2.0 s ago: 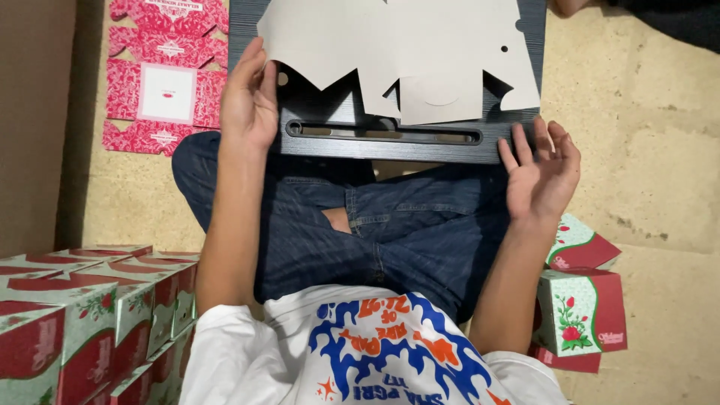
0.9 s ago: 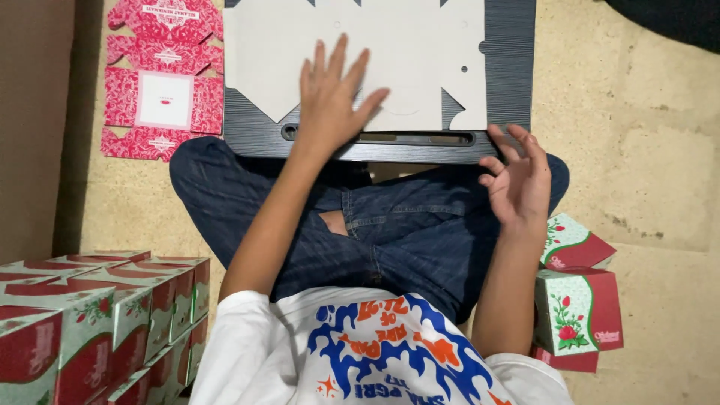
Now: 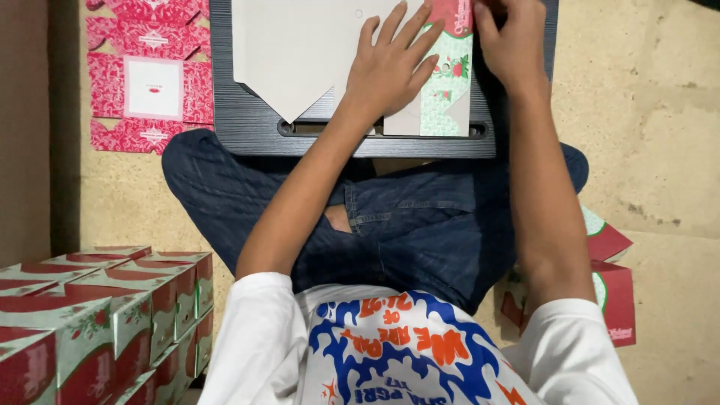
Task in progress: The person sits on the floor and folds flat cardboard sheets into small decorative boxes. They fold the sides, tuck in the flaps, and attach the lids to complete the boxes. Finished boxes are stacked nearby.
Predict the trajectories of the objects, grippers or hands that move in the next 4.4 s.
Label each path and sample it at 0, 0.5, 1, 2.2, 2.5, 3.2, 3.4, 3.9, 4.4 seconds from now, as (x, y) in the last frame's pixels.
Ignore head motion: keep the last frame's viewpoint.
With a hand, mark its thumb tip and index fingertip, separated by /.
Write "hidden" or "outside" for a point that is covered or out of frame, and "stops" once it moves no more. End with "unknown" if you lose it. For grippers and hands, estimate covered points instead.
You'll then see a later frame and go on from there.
die-cut cardboard box sheet, white with a red and green floral printed side: (366, 47) (357, 55) (377, 52) (386, 55) (382, 45) (382, 47) (381, 49) (386, 39) (382, 42)
left hand: (435, 56)/(441, 21) (436, 52)/(439, 15) (408, 41)/(410, 13) (403, 64)/(391, 17) (402, 48)/(388, 5) (402, 44)/(387, 1) (400, 45)/(387, 3) (363, 20)/outside (366, 82)/(367, 53)
right hand: (478, 11)/(472, 6) (469, 68)/(484, 45) (456, 96)/(500, 30) (443, 28)/(439, 14) unknown

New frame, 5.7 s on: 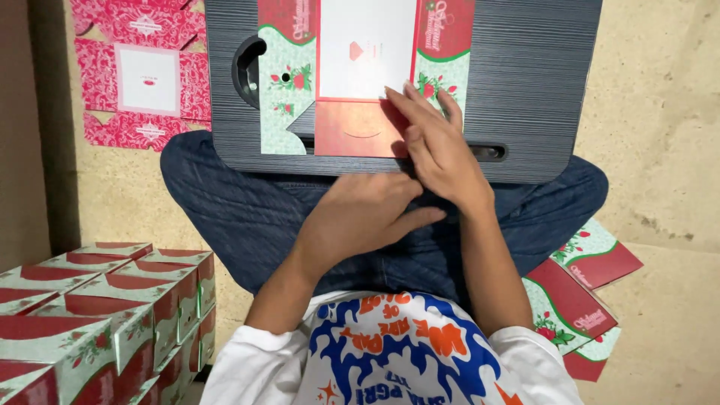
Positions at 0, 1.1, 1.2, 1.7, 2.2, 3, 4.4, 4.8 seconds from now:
die-cut cardboard box sheet, white with a red and green floral printed side: (366, 65) (367, 60) (365, 62) (367, 54) (354, 56) (389, 65) (374, 74) (367, 68)
left hand: (440, 220)/(403, 208) (449, 58)/(446, 18) (449, 58)/(445, 19) (335, 85)/(294, 45) (255, 168)/(308, 73) (464, 116)/(464, 75) (458, 93)/(494, 67) (459, 91)/(482, 77)
right hand: (409, 128)/(386, 93) (478, 40)/(490, 16) (471, 66)/(490, 45) (428, 165)/(453, 117) (344, 199)/(398, 134) (455, 201)/(460, 182) (515, 101)/(504, 92) (558, 80)/(538, 83)

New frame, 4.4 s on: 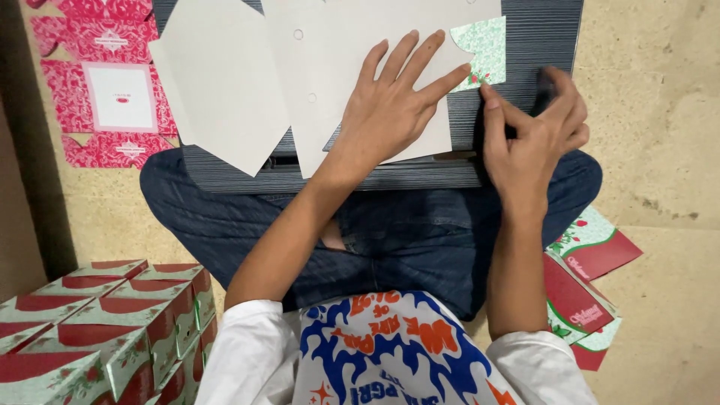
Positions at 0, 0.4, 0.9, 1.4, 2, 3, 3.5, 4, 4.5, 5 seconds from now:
die-cut cardboard box sheet, white with a red and green floral printed side: (343, 77) (335, 71) (340, 54) (338, 56) (333, 61) (331, 26) (361, 37) (350, 41) stops
left hand: (435, 90)/(469, 61) (434, 89)/(457, 73) (440, 97)/(462, 96) (437, 100)/(461, 95) (445, 113)/(466, 70) (378, 17)/outside (408, 8)/outside (403, 5)/outside (403, 8)/outside outside
right hand: (493, 97)/(483, 86) (540, 71)/(519, 75) outside (468, 19)/outside (460, 26)/outside (454, 52)/outside outside (373, 114)/(364, 94) (444, 76)/(440, 87) (493, 55)/(474, 64)

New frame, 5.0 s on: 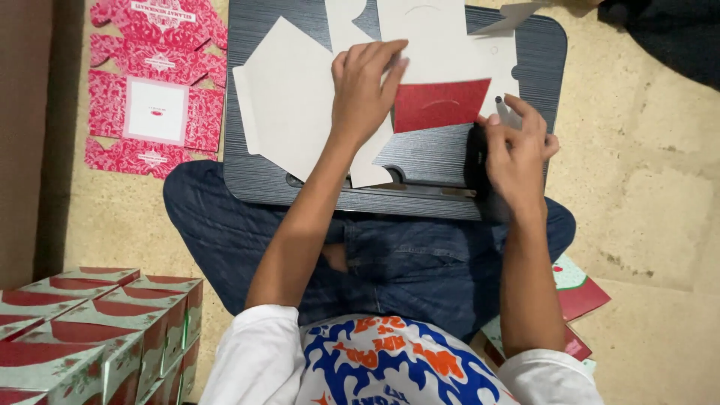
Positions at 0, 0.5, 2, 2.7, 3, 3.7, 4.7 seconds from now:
die-cut cardboard box sheet, white with a red and green floral printed side: (382, 92) (385, 95) (389, 103) (394, 103) (395, 101) (441, 101) (437, 95)
left hand: (408, 64)/(407, 48) (436, 168)/(433, 109) (398, 68)/(394, 29) (430, 79)/(414, 37) (394, 196)/(397, 122) (403, 190)/(405, 146) (403, 95)/(399, 82)
right hand: (498, 116)/(480, 122) (500, 9)/(497, 3) (501, 70)/(476, 60) (474, 85)/(486, 62) (470, 86)/(487, 62) (516, 55)/(535, 49) (409, 149)/(406, 134)

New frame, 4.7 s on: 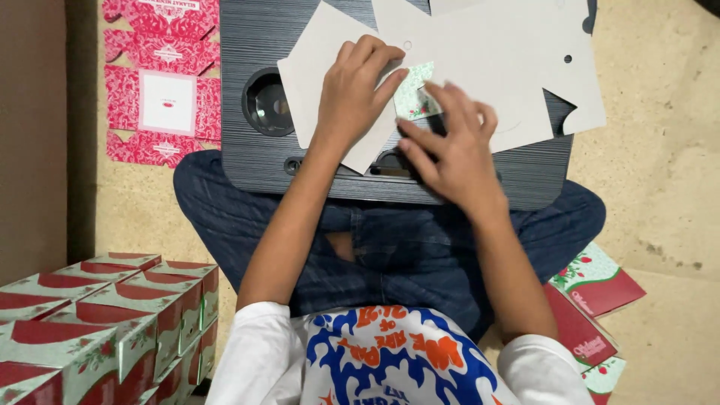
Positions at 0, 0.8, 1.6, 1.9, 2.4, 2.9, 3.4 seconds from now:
die-cut cardboard box sheet, white with a red and green floral printed side: (441, 70) (434, 71) (433, 75) (426, 74) (436, 79) stops
left hand: (404, 72)/(400, 58) (400, 72)/(396, 62) (429, 136)/(406, 97) (397, 67)/(377, 73) (379, 48)/(375, 21) (394, 55)/(386, 45) (390, 53)/(385, 36)
right hand: (410, 131)/(407, 115) (450, 119)/(441, 117) outside outside outside (407, 46)/(390, 46) (442, 33)/(419, 26)

